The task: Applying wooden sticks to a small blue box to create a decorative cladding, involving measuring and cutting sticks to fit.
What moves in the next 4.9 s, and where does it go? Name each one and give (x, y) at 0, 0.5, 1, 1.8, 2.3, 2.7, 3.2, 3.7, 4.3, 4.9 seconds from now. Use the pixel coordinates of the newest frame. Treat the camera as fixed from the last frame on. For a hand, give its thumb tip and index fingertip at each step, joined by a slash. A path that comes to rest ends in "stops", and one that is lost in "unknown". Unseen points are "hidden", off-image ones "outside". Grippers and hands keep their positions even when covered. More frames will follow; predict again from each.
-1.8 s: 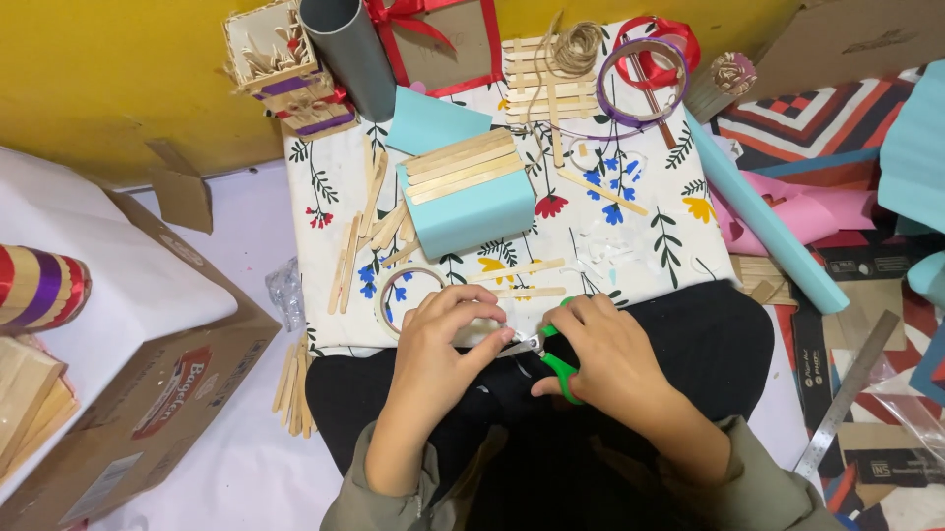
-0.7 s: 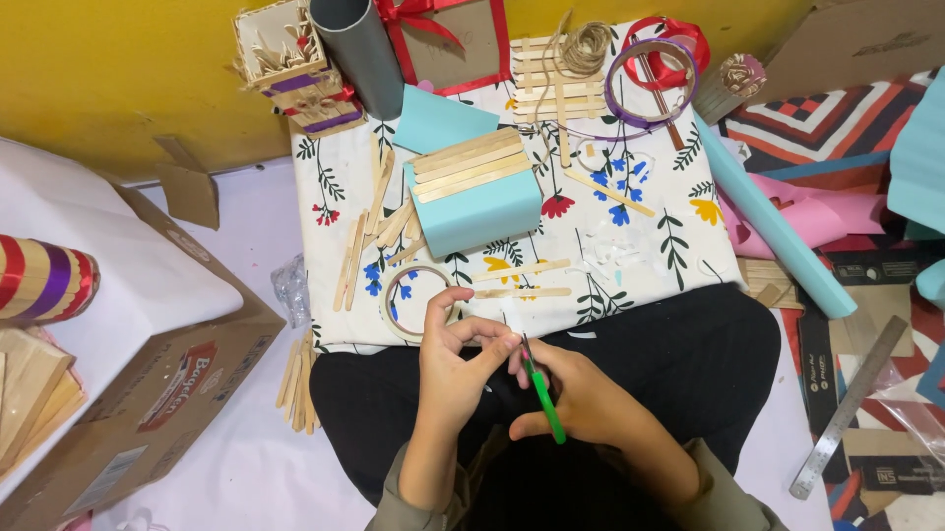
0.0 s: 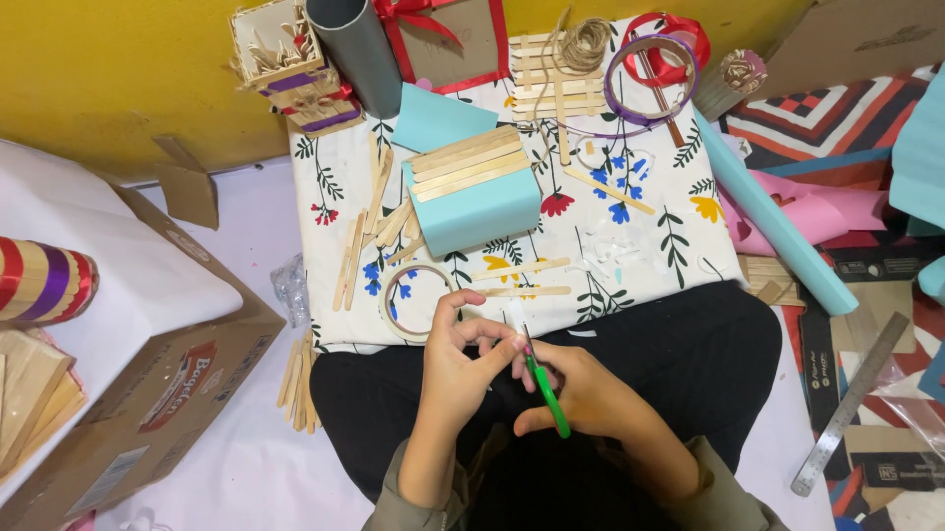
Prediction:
green-handled scissors: (539, 376) (536, 369) (542, 354) (593, 292) (631, 220) (644, 227) stops
strip of white double-sided tape: (515, 319) (514, 321) (520, 333) (494, 330) (508, 332) (544, 325) (547, 282) (519, 295) stops
left hand: (518, 342)/(483, 301) (515, 341)/(485, 301) (522, 346)/(506, 312) (487, 335)/(496, 335) (507, 346)/(509, 337) (527, 361)/(530, 354) (476, 316)/(464, 287) (494, 296)/(488, 249) (504, 291)/(488, 250) (511, 290)/(490, 247)
right hand: (518, 438)/(523, 384) (507, 420)/(531, 390) (513, 416)/(532, 334) (585, 319)/(593, 263) (637, 254)/(644, 211) (552, 326)/(547, 316) (573, 288)/(565, 289) (543, 299)/(541, 303) stops

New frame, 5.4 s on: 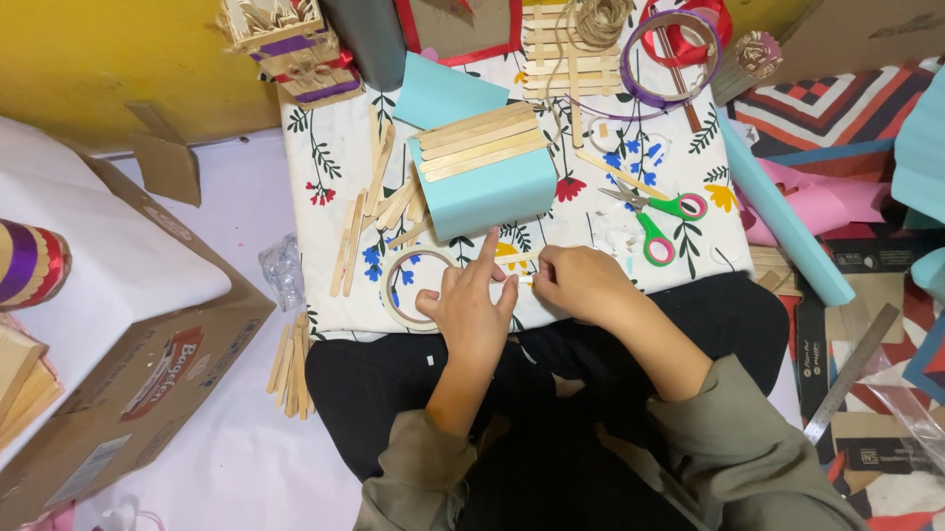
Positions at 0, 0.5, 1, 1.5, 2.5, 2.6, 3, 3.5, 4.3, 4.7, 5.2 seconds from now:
wooden craft stick: (526, 257) (526, 257) (526, 257) (526, 257) (526, 257) (526, 257) (526, 257) (526, 257) (547, 316) (551, 332) (557, 338)
strip of white double-sided tape: hidden hidden (530, 278) (518, 257) (524, 256) (523, 256) (527, 252) (527, 252) (544, 316) (547, 330) (547, 324)
left hand: (511, 276)/(493, 229) (509, 275)/(491, 231) (536, 336)/(523, 275) (483, 288)/(500, 261) (485, 292)/(508, 255) (484, 292)/(509, 254) (483, 294)/(508, 254) (488, 293)/(514, 252) (522, 324)/(517, 308) (538, 342)/(532, 324) (550, 347)/(551, 336)
right hand: (544, 277)/(555, 284) (560, 269)/(565, 270) (543, 277)/(537, 276) (547, 258)/(542, 257) (546, 254)/(550, 263) (545, 254)/(550, 262) (543, 254)/(563, 250) (543, 255)/(542, 250) (576, 315)/(568, 304) (555, 335)/(560, 334) (564, 328)/(569, 331)

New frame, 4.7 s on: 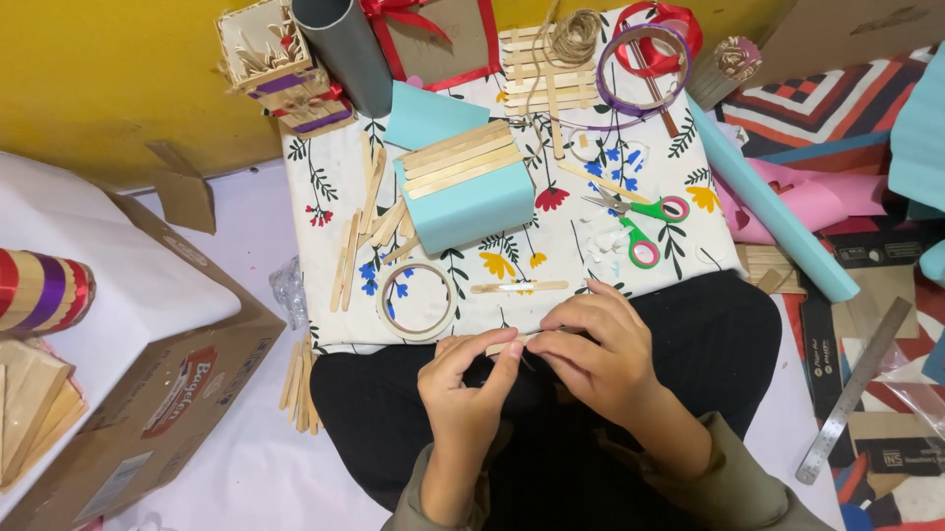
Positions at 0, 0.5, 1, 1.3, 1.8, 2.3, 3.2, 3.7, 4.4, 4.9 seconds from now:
wooden craft stick: (529, 341) (533, 346) (527, 327) (520, 325) (502, 322) (499, 202) (470, 212) stops
left hand: (518, 352)/(511, 334) (527, 355)/(525, 344) (490, 349)/(482, 333) (476, 341)/(466, 325) (462, 320)/(454, 305) (463, 227)/(438, 207) (457, 242)/(451, 228) (458, 244)/(454, 228) (455, 239)/(453, 229) (453, 237)/(452, 228)
right hand: (534, 344)/(537, 342) (543, 337)/(546, 340) (609, 299)/(609, 303) (610, 269)/(605, 236) (558, 320)/(557, 316) (564, 188)/(559, 186) (530, 204)/(526, 195) (534, 201)/(536, 196) stops

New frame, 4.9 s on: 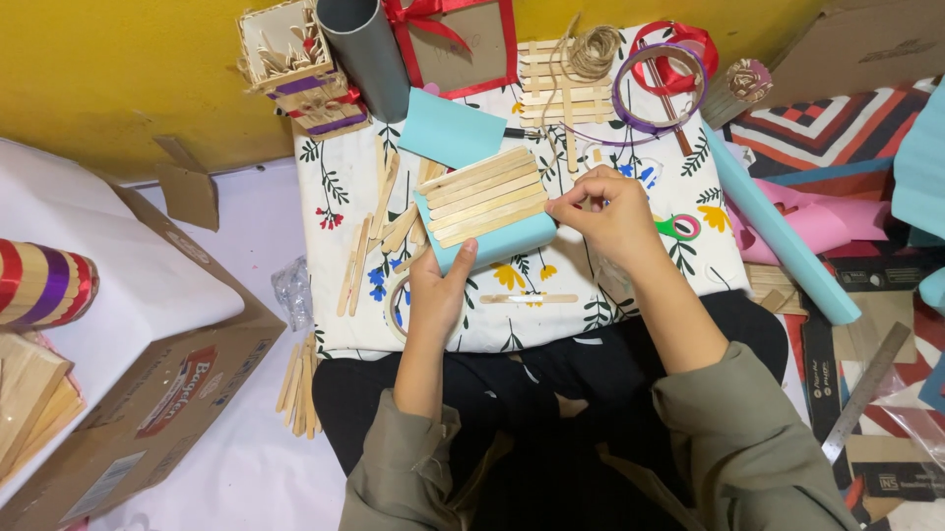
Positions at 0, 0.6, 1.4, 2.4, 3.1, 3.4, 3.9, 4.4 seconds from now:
wooden craft stick: (495, 226) (493, 226) (495, 223) (507, 203) stops
wooden craft stick: (529, 298) (529, 298) (529, 298) (534, 302) (537, 364) (561, 378) (559, 377) (554, 374)
strip of white double-sided tape: (526, 298) (526, 298) (526, 298) (534, 301) (536, 362) (560, 376) stops
left hand: (472, 244)/(469, 235) (451, 239)/(463, 233) (447, 240)/(464, 235) (450, 232)/(421, 211) (545, 378)/(534, 345) (561, 395)/(551, 376) (560, 395)/(550, 380) (554, 386)/(546, 372)
right hand: (551, 209)/(557, 204) (553, 209)/(555, 202) (552, 206)/(555, 210) (556, 304)/(557, 298) (591, 372)/(604, 369) (572, 384)/(599, 388) stops

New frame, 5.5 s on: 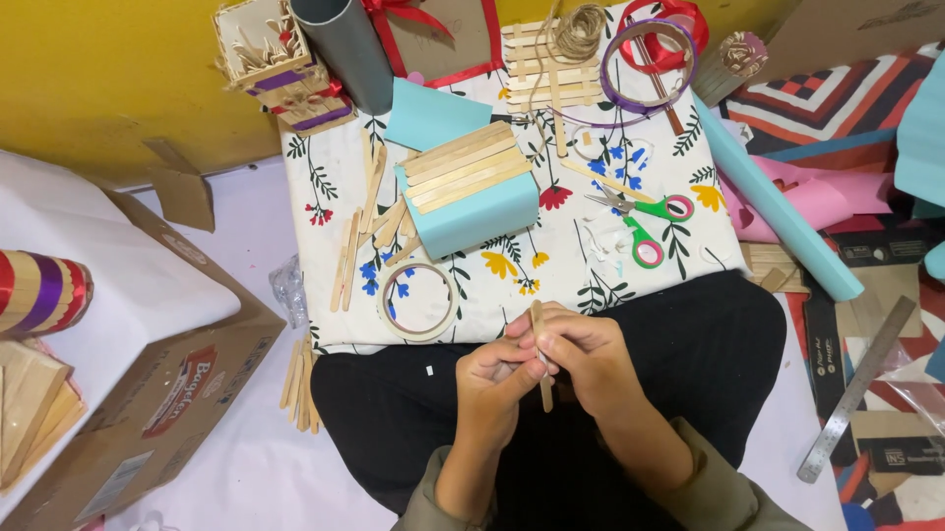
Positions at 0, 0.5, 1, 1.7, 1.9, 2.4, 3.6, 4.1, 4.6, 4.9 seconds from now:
wooden craft stick: (542, 357) (543, 360) (548, 364) (547, 364) (545, 364) (543, 363) (550, 371) stops
strip of white double-sided tape: (545, 360) (543, 359) (546, 362) (545, 363) (545, 361) (542, 360) (550, 368) stops
left hand: (541, 369)/(533, 361) (545, 373)/(538, 348) (550, 382)/(538, 365) (549, 381)/(539, 365) (549, 381)/(537, 365) (545, 377)/(535, 363) (550, 384)/(545, 368) (547, 390)/(548, 375) (548, 386)/(548, 374) (544, 381)/(544, 370)
right hand: (544, 343)/(527, 352) (570, 356)/(605, 361) (555, 368)/(586, 381) (554, 369)/(590, 382) (553, 370)/(591, 385) (550, 371)/(582, 383) (555, 360)/(594, 339) (564, 370)/(600, 342) (553, 367)/(595, 352) (554, 356)/(591, 353)

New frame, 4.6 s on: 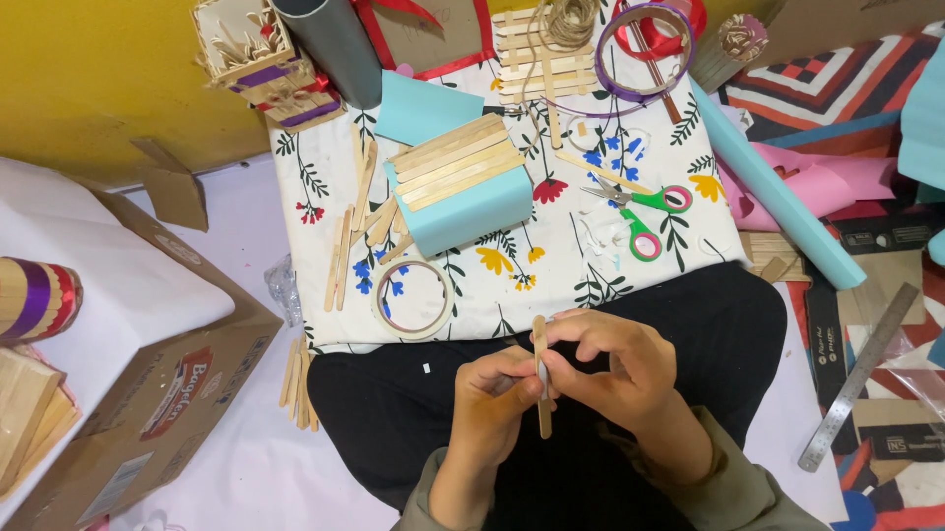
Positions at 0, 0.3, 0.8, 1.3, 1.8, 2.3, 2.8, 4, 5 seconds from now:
wooden craft stick: (467, 183) (467, 183) (467, 183) (467, 183) (467, 183) (467, 183) (467, 183) (462, 210) (463, 211)
wooden craft stick: (542, 376) (540, 373) (543, 376) (541, 372) (510, 351) (487, 336) (539, 238) (475, 221) (477, 220)
strip of white double-sided tape: (542, 376) (540, 372) (543, 373) (541, 367) (512, 354) hidden hidden hidden hidden
left hand: (540, 384)/(539, 372) (535, 379)/(535, 368) (544, 392)/(538, 372) (543, 386)/(536, 368) (505, 359)/(502, 339) (480, 339)/(480, 310) (425, 279)/(380, 252) (454, 239)/(447, 235) (438, 235)/(441, 226)
right hand: (543, 366)/(585, 350) (544, 355)/(580, 351) (553, 378)/(579, 390) (549, 373)/(585, 376) (560, 423)/(587, 416) (521, 398)/(533, 372) (596, 238)/(594, 238) (532, 206)/(536, 200) (531, 207)/(536, 198)

